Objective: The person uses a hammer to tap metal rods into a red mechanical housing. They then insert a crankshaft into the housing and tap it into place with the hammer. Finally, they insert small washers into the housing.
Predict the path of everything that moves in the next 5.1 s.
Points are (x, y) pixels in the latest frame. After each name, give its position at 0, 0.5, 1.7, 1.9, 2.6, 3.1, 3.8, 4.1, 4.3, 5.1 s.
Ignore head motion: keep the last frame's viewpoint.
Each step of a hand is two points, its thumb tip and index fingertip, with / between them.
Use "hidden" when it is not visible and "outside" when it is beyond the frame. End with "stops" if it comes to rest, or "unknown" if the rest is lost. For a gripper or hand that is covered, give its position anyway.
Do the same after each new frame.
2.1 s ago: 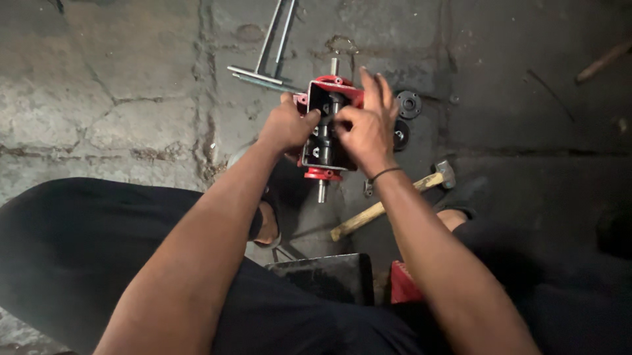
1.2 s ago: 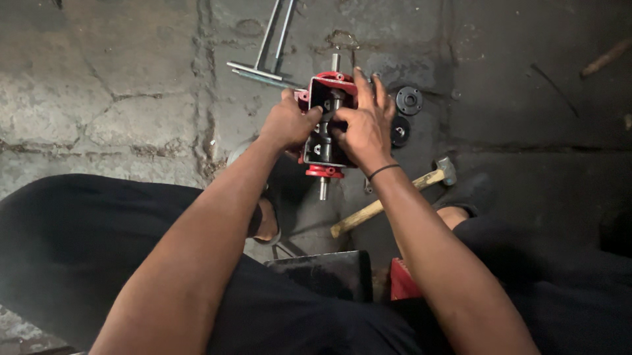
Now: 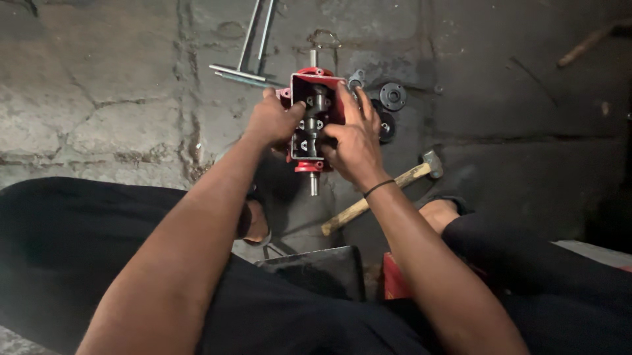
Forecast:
red housing with crankshaft: (314, 119) (315, 119) (316, 119) (312, 120) (316, 126) (314, 111) (294, 33) (301, 13) (310, 24) (322, 17)
wooden-handled hammer: (385, 192) (385, 192) (385, 192) (385, 193) (404, 178) (504, 89) hidden hidden hidden hidden
left hand: (302, 106)/(272, 98) (302, 104)/(273, 97) (297, 109)/(270, 88) (294, 118)/(267, 96) (292, 128)/(294, 139) (290, 109)/(294, 111) (236, 26)/(234, 15) (250, 26)/(232, 2) (255, 30)/(230, 12) (271, 37)/(249, 10)
right hand: (324, 151)/(325, 138) (324, 150)/(327, 137) (385, 99)/(377, 111) (388, 174)/(392, 181) (408, 161)/(401, 168) (463, 107)/(465, 94) unknown

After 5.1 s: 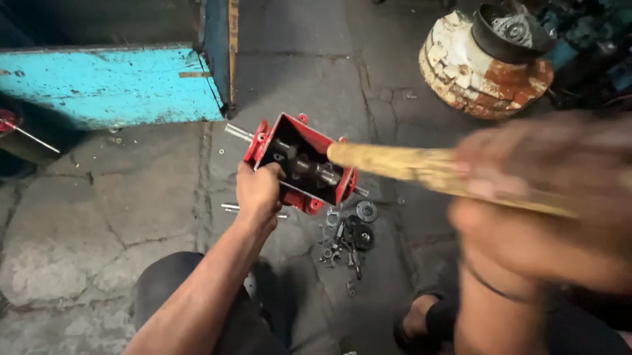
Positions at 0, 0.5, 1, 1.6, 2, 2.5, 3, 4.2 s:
red housing with crankshaft: (301, 164) (300, 159) (297, 156) (300, 155) (289, 153) (299, 159) (300, 163) (306, 167)
wooden-handled hammer: (499, 180) (447, 160) (457, 167) (512, 191) (484, 186) (493, 189) (481, 192) (463, 196)
left hand: (277, 175)/(266, 166) (277, 166)/(258, 156) (275, 166)/(259, 154) (275, 166)/(263, 157) (269, 163)/(255, 159) (273, 166)/(261, 151) (274, 167)/(260, 150) (280, 171)/(267, 154)
right hand: (478, 157)/(485, 146) (457, 151)/(459, 146) (446, 160)/(451, 157) (486, 168)/(485, 166) (499, 168)/(494, 168) (472, 161)/(472, 161) (454, 158)/(455, 160) (451, 199)/(461, 194)

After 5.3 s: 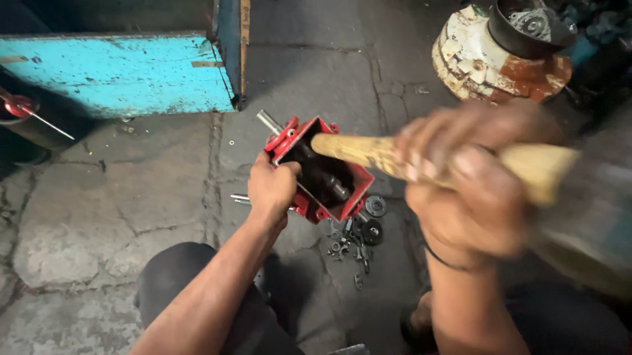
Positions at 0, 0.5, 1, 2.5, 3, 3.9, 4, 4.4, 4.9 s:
red housing with crankshaft: (319, 171) (319, 172) (319, 184) (327, 188) (326, 188) (277, 170) (272, 169) (271, 170) (296, 177)
wooden-handled hammer: (464, 164) (476, 167) (514, 174) (517, 213) (476, 201) (394, 252) (391, 252) (544, 221) (498, 192)
left hand: (293, 168)/(280, 151) (293, 169)/(281, 151) (304, 158)/(284, 154) (308, 144)/(291, 164) (305, 145)/(291, 159) (240, 152)/(243, 159) (240, 159)/(237, 162) (240, 170)/(230, 153) (271, 169)/(253, 145)
right hand: (478, 171)/(476, 171) (523, 161)/(519, 148) (597, 139)/(568, 160) (518, 167)/(507, 173) (506, 178)/(501, 182) (386, 202)/(387, 203) (379, 199)/(382, 192) (546, 196)/(586, 164) (510, 182)/(533, 154)

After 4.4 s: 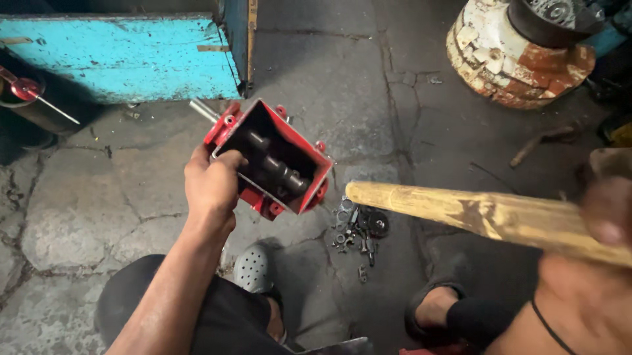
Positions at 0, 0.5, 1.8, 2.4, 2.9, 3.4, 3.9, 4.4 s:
red housing with crankshaft: (271, 159) (296, 167) (297, 170) (292, 168) (291, 128) (230, 140) (210, 171) (242, 162)
wooden-handled hammer: (563, 226) (511, 191) (529, 232) (567, 222) (574, 201) (469, 246) (438, 270) (444, 248)
left hand: (238, 159)/(229, 141) (269, 159)/(252, 132) (266, 152)/(253, 128) (265, 150)/(250, 131) (249, 121)/(250, 119) (195, 144)/(197, 158) (194, 163)/(190, 170) (246, 149)/(231, 146)
right hand: (567, 198)/(619, 162) (525, 180)/(555, 149) (551, 196)/(566, 166) outside (549, 208)/(574, 144) (411, 260)/(412, 251) (395, 268)/(396, 259) (380, 243)/(384, 236)

